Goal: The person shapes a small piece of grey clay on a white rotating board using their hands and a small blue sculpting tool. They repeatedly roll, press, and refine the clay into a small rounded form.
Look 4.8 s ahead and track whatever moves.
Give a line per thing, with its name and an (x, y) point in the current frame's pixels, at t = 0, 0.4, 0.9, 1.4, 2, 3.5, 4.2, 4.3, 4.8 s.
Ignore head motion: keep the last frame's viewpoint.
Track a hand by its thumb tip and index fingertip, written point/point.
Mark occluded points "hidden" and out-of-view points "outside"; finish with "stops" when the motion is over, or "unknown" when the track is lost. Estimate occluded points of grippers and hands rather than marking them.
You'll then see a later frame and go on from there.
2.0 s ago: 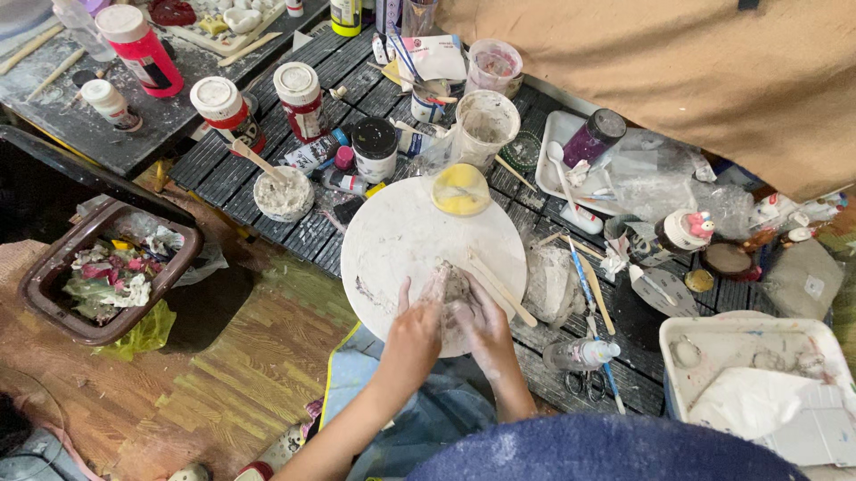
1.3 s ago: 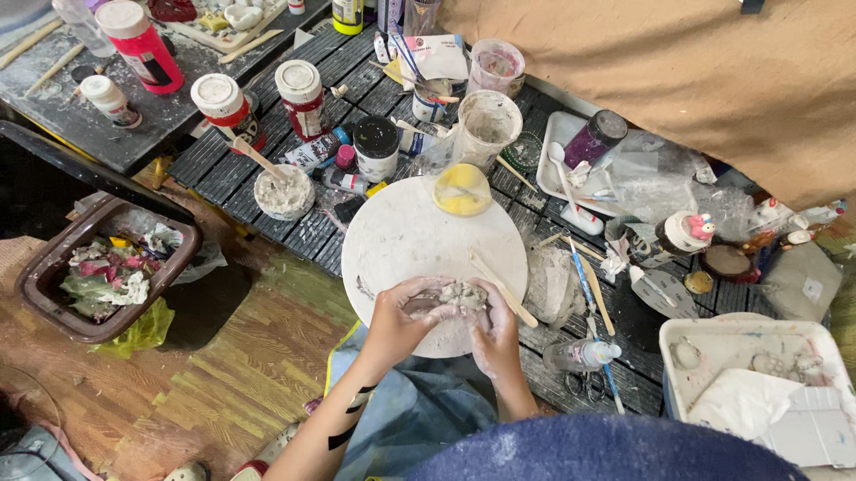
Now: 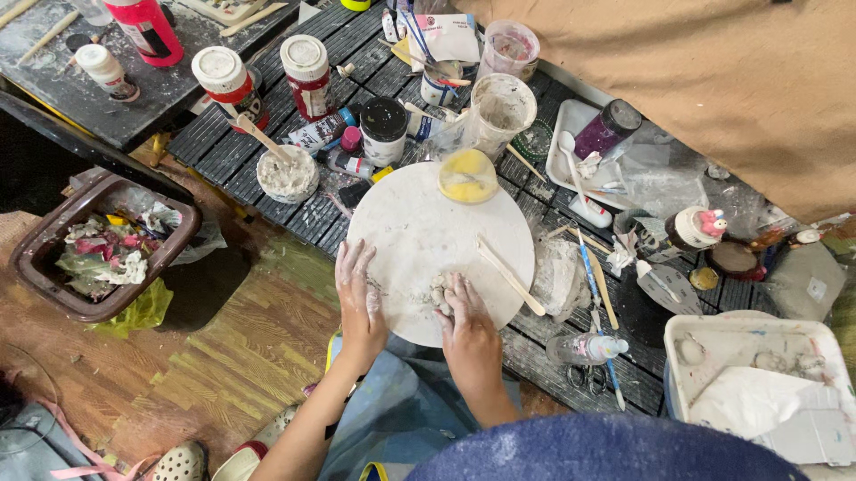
grey clay lump: (443, 290) (440, 291) (424, 289) (413, 290) (443, 265) (455, 284) (446, 277) (446, 276) (446, 284)
left hand: (374, 286)/(372, 250) (370, 283)/(371, 250) (370, 284)/(373, 253) (372, 283)/(375, 254) (380, 284)/(378, 258) (452, 304)/(436, 277) (443, 293)/(433, 268) stops
right hand: (438, 313)/(451, 291) (425, 315)/(440, 292) (422, 316)/(422, 299) (419, 314)/(409, 300) (458, 262)/(451, 256) (488, 270)/(470, 266) (475, 279)/(463, 262) (471, 283)/(467, 253) (462, 292)/(458, 269)

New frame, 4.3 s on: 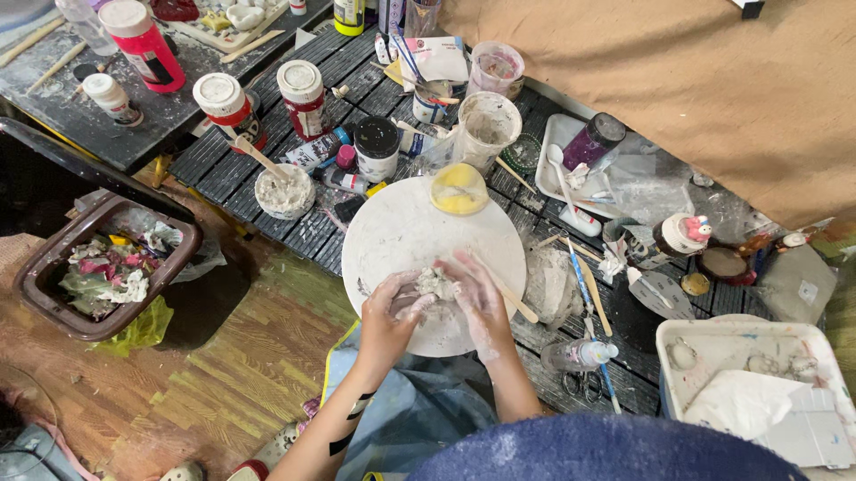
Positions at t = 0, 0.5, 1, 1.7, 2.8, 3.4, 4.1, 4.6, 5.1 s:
grey clay lump: (433, 283) (434, 291) (436, 288) (438, 292) (377, 284) (412, 305) (433, 316) (422, 317) (427, 324)
left hand: (432, 299)/(422, 272) (431, 304)/(423, 275) (427, 306)/(419, 275) (423, 307)/(421, 282) (363, 278)/(370, 274) (396, 306)/(412, 287) (411, 315)/(427, 293) (408, 312)/(418, 294) (425, 313)/(431, 307)
right hand: (458, 290)/(454, 260) (451, 299)/(446, 277) (446, 289)/(440, 272) (459, 302)/(450, 279) (424, 330)/(426, 314) (428, 309)/(431, 298) (438, 312)/(448, 292) (446, 326)/(447, 303) (444, 322)/(443, 310)

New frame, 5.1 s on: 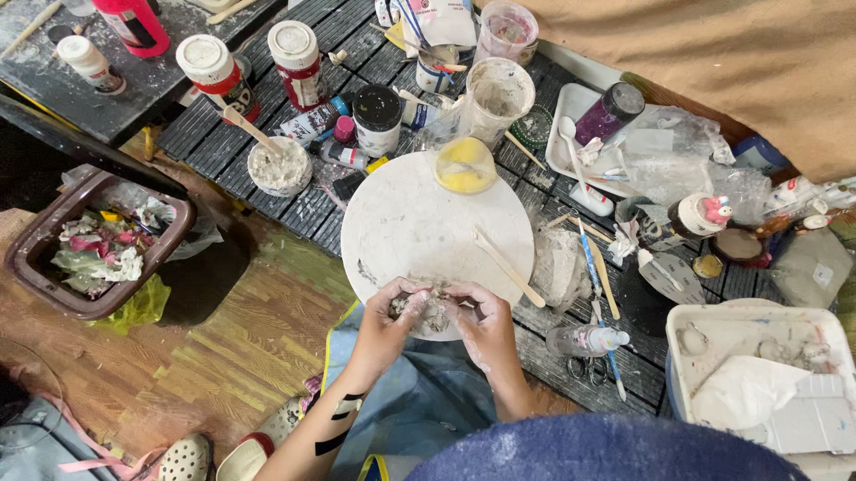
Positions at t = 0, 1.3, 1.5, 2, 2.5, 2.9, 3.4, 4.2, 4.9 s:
grey clay lump: (427, 307) (436, 289) (438, 296) (446, 293) (435, 294) (433, 292) (398, 331) (421, 347) (414, 344)
flat wooden craft stick: (511, 270) (511, 270) (511, 270) (511, 270) (511, 270) (511, 270) (497, 253) (454, 298) (454, 321)
left hand: (425, 297)/(432, 290) (440, 319)/(417, 257) (447, 329)/(433, 265) (447, 323)/(432, 278) (452, 325)/(417, 267) (427, 304)/(433, 269) (377, 319)/(411, 299) (394, 305)/(432, 314) (390, 302)/(427, 308)
right hand: (444, 306)/(443, 292) (462, 286)/(458, 281) (464, 287)/(460, 283) (444, 303)/(457, 271) (465, 293)/(448, 271) (443, 300)/(441, 279) (497, 271)/(512, 248) (485, 326)/(462, 300) (476, 352)/(462, 320)

